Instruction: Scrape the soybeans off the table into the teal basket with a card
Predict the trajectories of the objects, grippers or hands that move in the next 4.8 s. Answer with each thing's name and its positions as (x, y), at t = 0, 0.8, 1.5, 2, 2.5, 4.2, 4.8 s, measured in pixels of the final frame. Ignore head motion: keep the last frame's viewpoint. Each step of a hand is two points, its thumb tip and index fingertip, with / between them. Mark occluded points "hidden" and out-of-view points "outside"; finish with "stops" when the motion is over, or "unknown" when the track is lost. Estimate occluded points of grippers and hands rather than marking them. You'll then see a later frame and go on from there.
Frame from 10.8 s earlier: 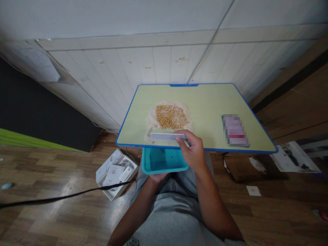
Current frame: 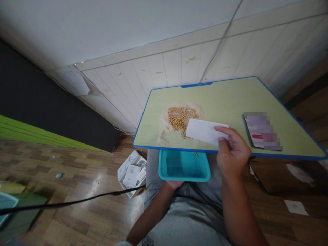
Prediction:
white card: (207, 132) (209, 134) (202, 133) (197, 137) (199, 138) (174, 140) (174, 141)
teal plastic basket: (184, 166) (185, 166) hidden hidden (184, 166) hidden (176, 163)
right hand: (217, 137)/(212, 130) (219, 138)/(213, 132) (212, 138)/(205, 132) (208, 139)/(202, 135) (210, 139)/(204, 135) (188, 140)/(177, 141) (188, 141)/(177, 142)

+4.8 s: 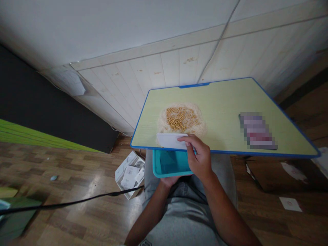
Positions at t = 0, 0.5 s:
white card: (172, 141) (197, 130)
left hand: (165, 152)/(177, 145) (162, 157)/(176, 153)
right hand: (185, 141)/(174, 142) (209, 134)/(200, 132)

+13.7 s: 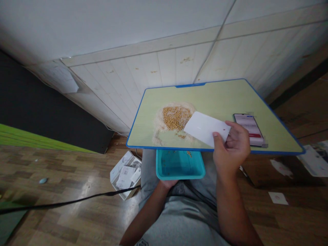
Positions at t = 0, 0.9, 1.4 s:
white card: (207, 129) (199, 133) (199, 134)
right hand: (212, 131)/(223, 124) (205, 133)/(209, 125) (205, 134)/(209, 126)

